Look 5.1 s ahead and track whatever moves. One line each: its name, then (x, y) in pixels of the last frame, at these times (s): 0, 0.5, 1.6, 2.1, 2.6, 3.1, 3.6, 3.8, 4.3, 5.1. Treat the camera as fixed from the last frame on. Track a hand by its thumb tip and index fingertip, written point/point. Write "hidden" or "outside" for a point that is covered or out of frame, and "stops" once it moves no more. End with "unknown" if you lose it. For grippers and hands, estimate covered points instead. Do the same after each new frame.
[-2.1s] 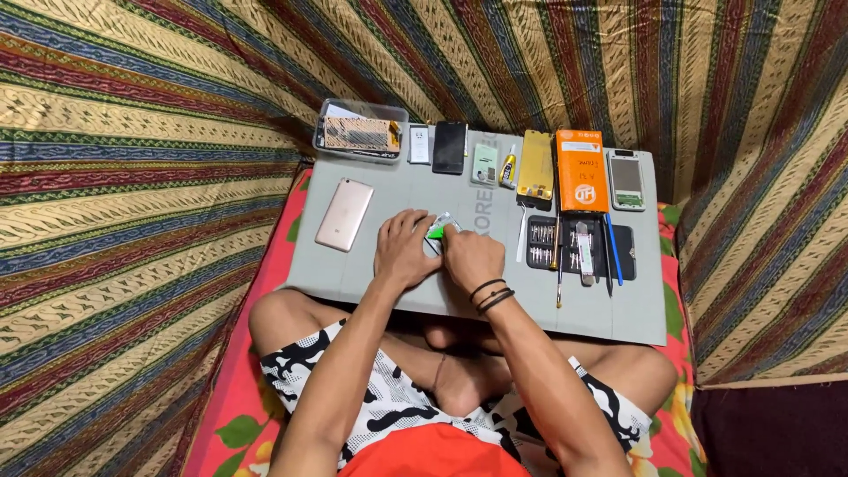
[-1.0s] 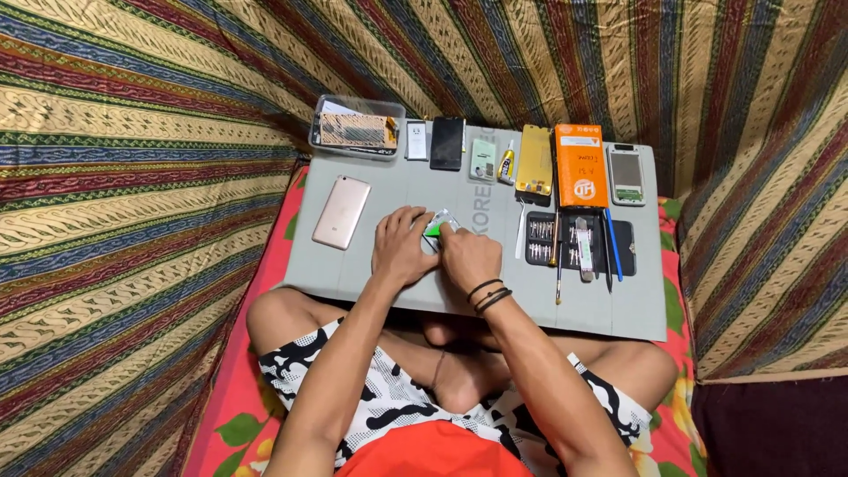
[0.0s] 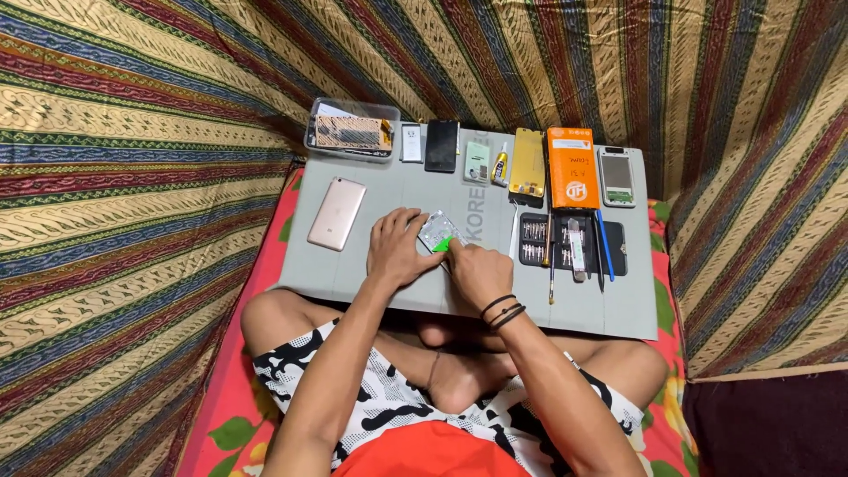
green plastic scraper: (447, 244) (455, 255) (468, 272) (467, 271) (460, 261) (442, 239) (462, 254) (456, 251) (438, 228) (476, 250)
left hand: (443, 255)/(426, 217) (431, 242)/(427, 219) (429, 242)/(425, 218) (429, 242)/(426, 219) (430, 243)/(426, 220) (423, 244)/(426, 219) (421, 248)/(425, 218) (426, 248)/(425, 219) (427, 246)/(425, 217) (484, 235)/(480, 229)
right hand: (465, 256)/(459, 255) (476, 270)/(468, 268) (489, 284)/(480, 283) (489, 284)/(479, 283) (480, 272)/(473, 274) (463, 248)/(454, 244) (470, 267)/(471, 257) (465, 262)/(467, 258) (448, 238)/(448, 230) (482, 252)/(474, 254)

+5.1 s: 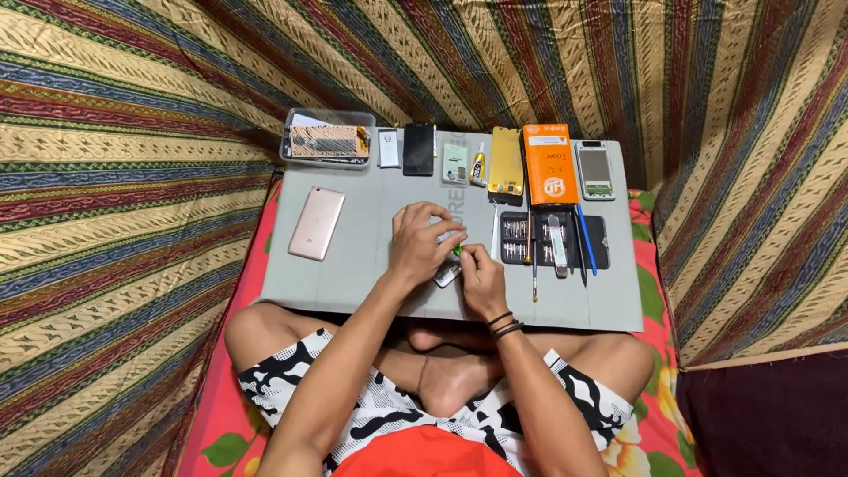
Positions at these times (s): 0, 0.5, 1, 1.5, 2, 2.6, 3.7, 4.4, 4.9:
green plastic scraper: (458, 250) (459, 245) (481, 241) (480, 239) (482, 238) (484, 246) (476, 242) (472, 245) (470, 248)
left hand: (464, 235)/(460, 230) (451, 242)/(448, 241) (398, 206)/(391, 222) (383, 221)/(371, 179) (408, 252)/(373, 222) (405, 278)/(379, 247) (405, 281)/(381, 250) (395, 272)/(370, 243) (391, 286)/(382, 263)
right hand: (464, 253)/(457, 255) (464, 251)/(462, 255) (486, 246)/(478, 253) (485, 246)/(481, 249) (484, 246)/(482, 245) (479, 248)/(485, 241) (472, 253)/(479, 236) (471, 257)/(476, 241) (468, 258)/(473, 242)

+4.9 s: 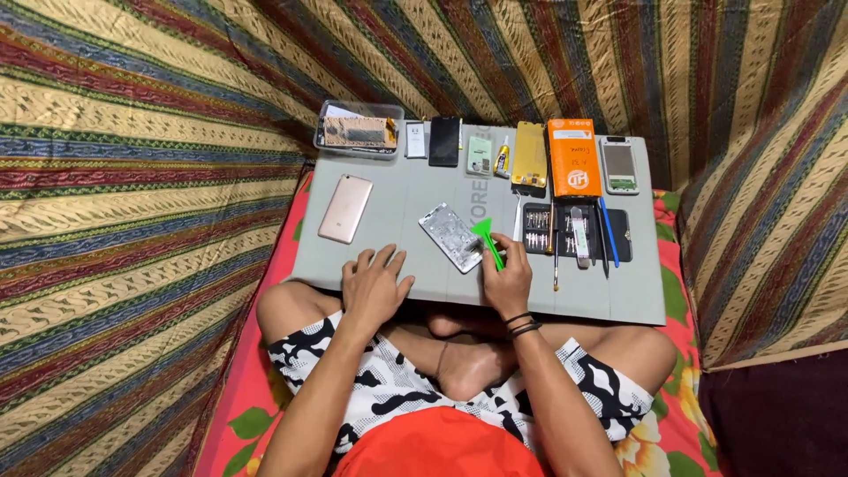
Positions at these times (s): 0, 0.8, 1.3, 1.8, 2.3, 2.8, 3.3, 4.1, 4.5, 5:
left hand: (411, 276)/(403, 254) (419, 279)/(403, 261) (415, 234)/(397, 222) (425, 214)/(401, 196) (433, 212)/(417, 191) (431, 228)/(419, 208) (434, 232)/(420, 213) (391, 210)/(381, 191) (398, 209)/(388, 196) (398, 195)/(387, 182)

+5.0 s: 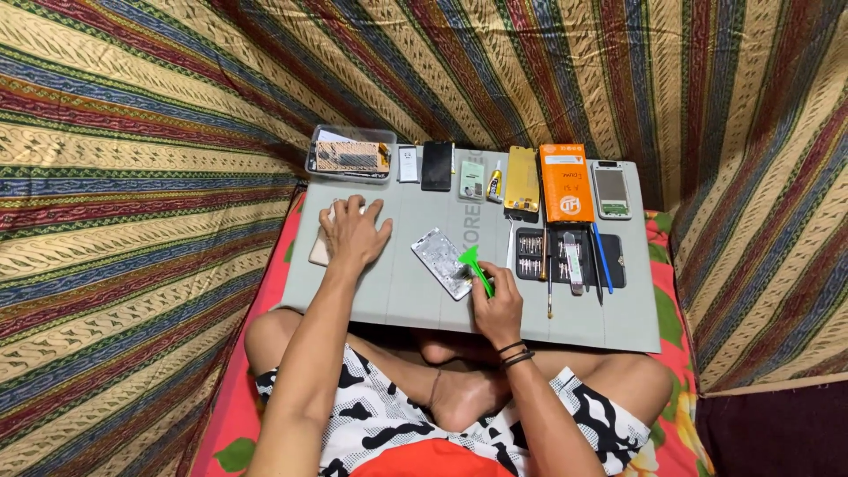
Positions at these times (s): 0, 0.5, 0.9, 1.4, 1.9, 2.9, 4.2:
left hand: (391, 218)/(380, 204) (376, 200)/(369, 183) (374, 132)/(366, 135) (362, 178)/(364, 147) (421, 231)/(425, 220) (426, 240)/(422, 227) (423, 241)/(414, 231)

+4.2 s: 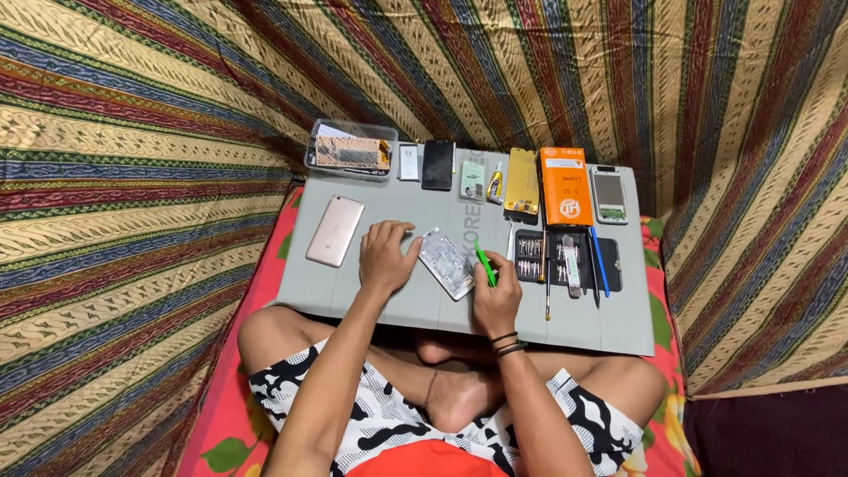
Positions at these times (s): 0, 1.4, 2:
green plastic scraper: (485, 265) (457, 265) (437, 241)
right hand: (477, 264)/(485, 253) (463, 275)/(464, 270) (446, 248)/(446, 247)

